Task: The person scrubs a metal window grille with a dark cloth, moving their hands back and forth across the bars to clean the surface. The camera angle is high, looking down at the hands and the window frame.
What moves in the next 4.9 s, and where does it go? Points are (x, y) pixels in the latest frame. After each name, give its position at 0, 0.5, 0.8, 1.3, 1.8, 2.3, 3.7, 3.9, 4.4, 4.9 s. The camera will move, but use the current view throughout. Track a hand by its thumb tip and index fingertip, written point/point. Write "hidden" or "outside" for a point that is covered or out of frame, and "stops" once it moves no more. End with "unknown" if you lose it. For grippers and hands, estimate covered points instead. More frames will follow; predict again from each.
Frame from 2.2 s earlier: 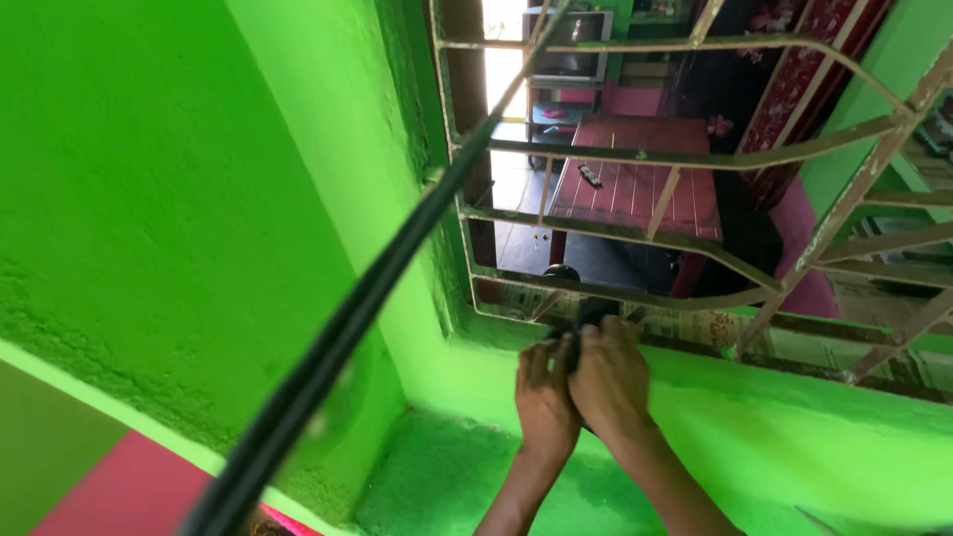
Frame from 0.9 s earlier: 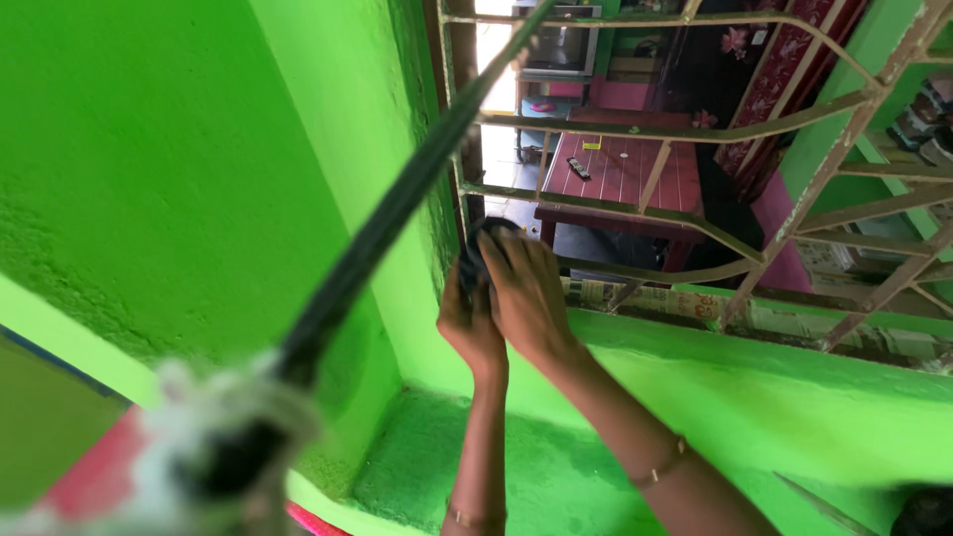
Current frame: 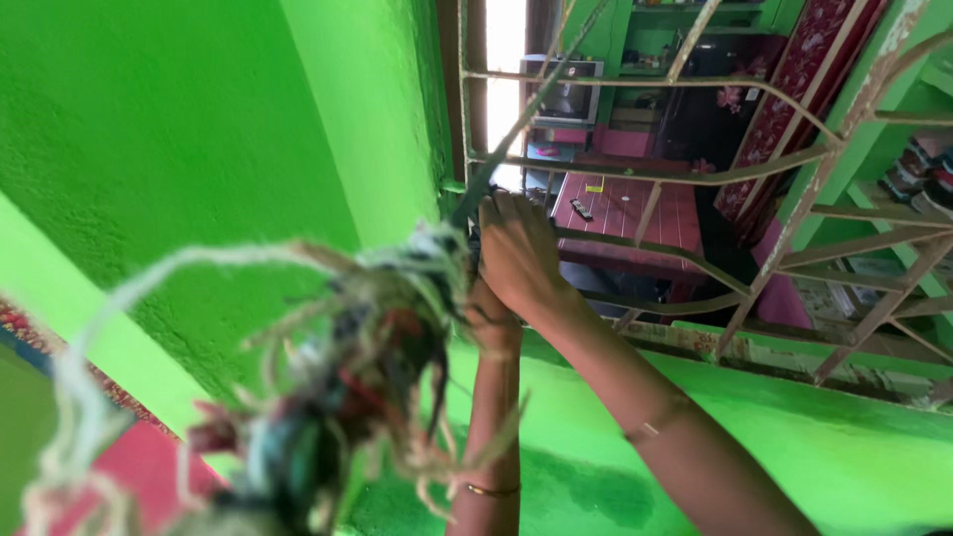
dark cloth: (478, 226) (475, 211) (486, 178) (651, 186) (899, 182) (893, 109) outside outside outside outside
left hand: (495, 285)/(493, 266) (492, 251)/(490, 232) (499, 209)/(486, 195) (637, 234)/(633, 197) (865, 219)/(870, 178) (860, 124)/(871, 80) (932, 87)/outside outside outside outside
right hand: (490, 247)/(485, 214) (494, 236)/(486, 193) (495, 184)/(488, 157) (672, 209)/(665, 167) (914, 207)/(945, 149) (912, 129)/(922, 61) outside outside outside outside

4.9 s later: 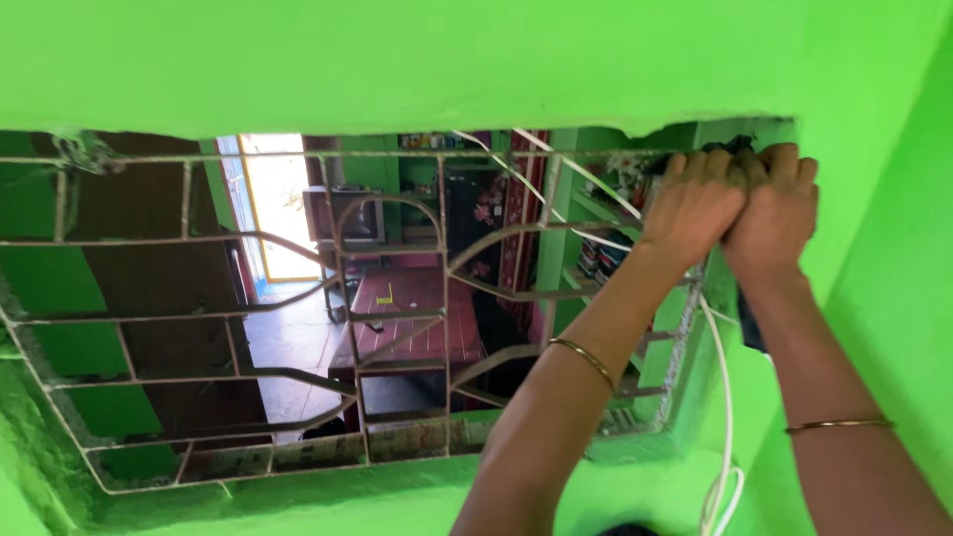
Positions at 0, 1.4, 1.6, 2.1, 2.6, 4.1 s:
dark cloth: (733, 156) (633, 423) (624, 430) (628, 452) (583, 498) (414, 490)
left hand: (717, 193)/(718, 187) (621, 453)/(622, 442) (608, 462)/(613, 437) (608, 446)/(595, 436) (532, 464)/(537, 464) (380, 445)/(398, 448)
right hand: (734, 190)/(741, 164) (633, 442)/(644, 412) (638, 440)/(629, 409) (643, 409)/(640, 403) (607, 455)/(600, 447) (449, 460)/(450, 442)

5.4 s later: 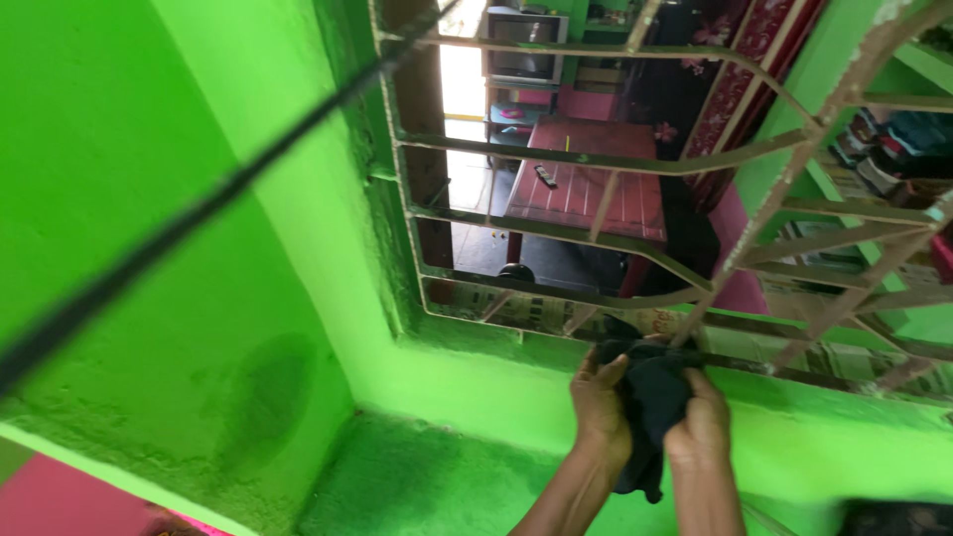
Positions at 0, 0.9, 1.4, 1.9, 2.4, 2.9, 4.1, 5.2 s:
dark cloth: (651, 399) (477, 384) (441, 350) (435, 331) (415, 275) (423, 320) (539, 331) (598, 303)
left hand: (624, 357)/(617, 333) (436, 350)/(446, 342) (417, 322)/(415, 305) (388, 290)/(374, 270) (404, 251)/(394, 236) (408, 306)/(392, 282) (531, 321)/(534, 285) (574, 278)/(581, 249)
right hand: (685, 363)/(671, 351) (507, 355)/(501, 343) (454, 333)/(449, 321) (467, 321)/(475, 301) (430, 272)/(421, 238) (434, 319)/(440, 286) (555, 320)/(557, 314) (610, 281)/(617, 226)

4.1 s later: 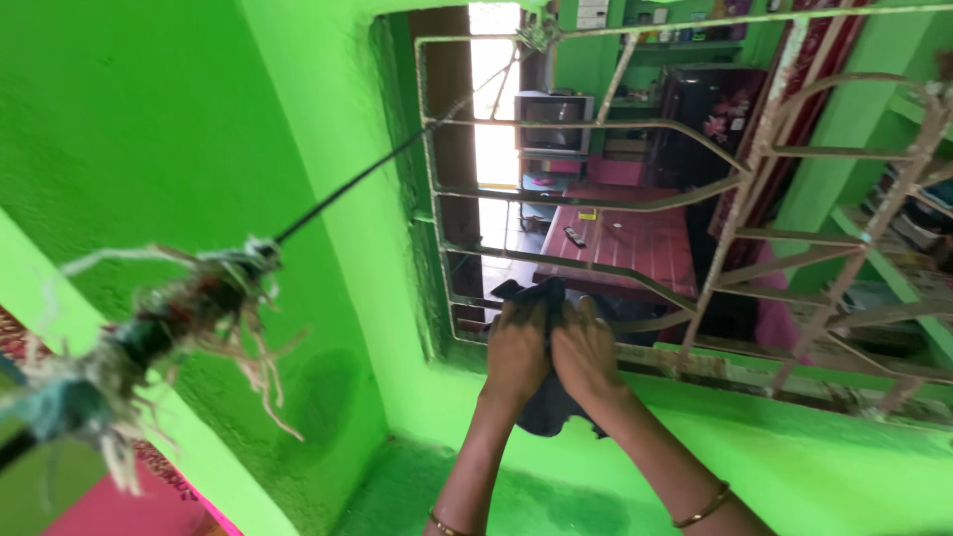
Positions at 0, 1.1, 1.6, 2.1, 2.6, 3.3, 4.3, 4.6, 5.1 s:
dark cloth: (549, 342) (595, 312) (621, 311) (604, 279) (644, 234) (455, 194) (526, 198) (612, 202) (623, 198)
left hand: (542, 331)/(543, 300) (575, 291)/(580, 267) (582, 278)/(571, 260) (606, 279)/(599, 254) (632, 229)/(629, 199) (430, 189)/(429, 148) (510, 165)/(518, 94) (574, 129)/(574, 76) (593, 161)/(613, 85)
right hand: (565, 335)/(567, 331) (605, 294)/(607, 247) (652, 296)/(684, 261) (626, 269)/(632, 235) (649, 222)/(655, 182) (462, 180)/(456, 129) (536, 156)/(539, 94) (658, 73)/(684, 46) (640, 125)/(647, 79)

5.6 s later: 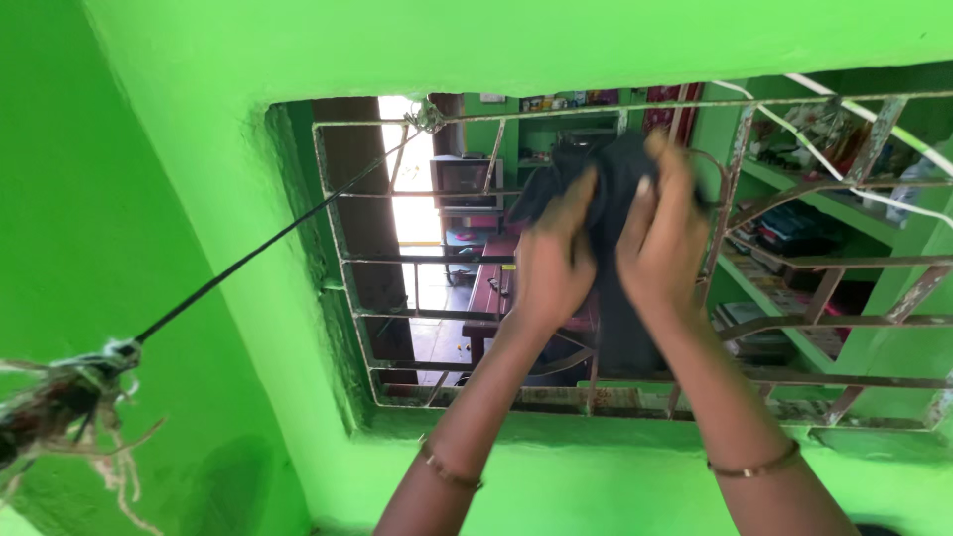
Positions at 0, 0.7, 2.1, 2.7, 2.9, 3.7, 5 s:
dark cloth: (610, 223) (607, 240) (690, 267) (677, 269) (669, 299) (671, 313) (662, 358)
left hand: (583, 237)/(586, 173) (679, 263)/(669, 219) (669, 266)/(681, 201) (652, 274)/(666, 236) (646, 325)/(662, 289) (648, 340)/(661, 295) (633, 388)/(644, 352)
right hand: (637, 182)/(653, 134) (647, 254)/(643, 209) (681, 270)/(710, 204) (676, 284)/(695, 233) (676, 328)/(694, 268) (676, 349)/(689, 298) (681, 397)/(676, 336)

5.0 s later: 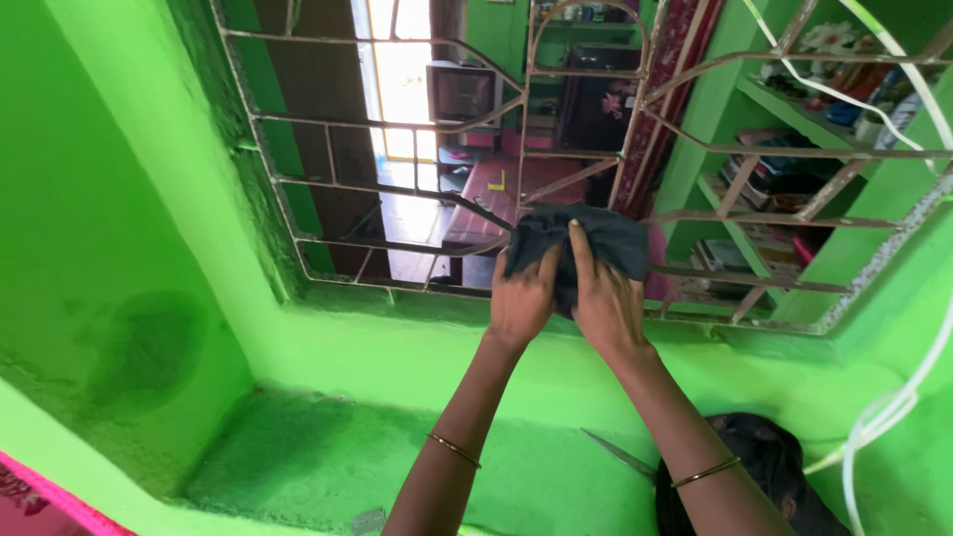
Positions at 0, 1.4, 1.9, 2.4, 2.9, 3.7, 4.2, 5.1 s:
dark cloth: (572, 247) (619, 185) (664, 238) (669, 170) (882, 206) (814, 214) (827, 256) (692, 243)
left hand: (543, 276)/(556, 241) (617, 205)/(636, 153) (632, 259)/(651, 203) (655, 160)/(694, 97) (855, 197)/(904, 137) (814, 204)/(807, 167) (804, 260)/(806, 214) (656, 237)/(660, 195)
right hand: (586, 287)/(582, 222) (609, 219)/(640, 192) (673, 249)/(670, 227) (681, 171)/(690, 120) (887, 209)/(898, 180) (841, 176)/(832, 161) (844, 247)/(846, 207) (706, 238)/(720, 193)

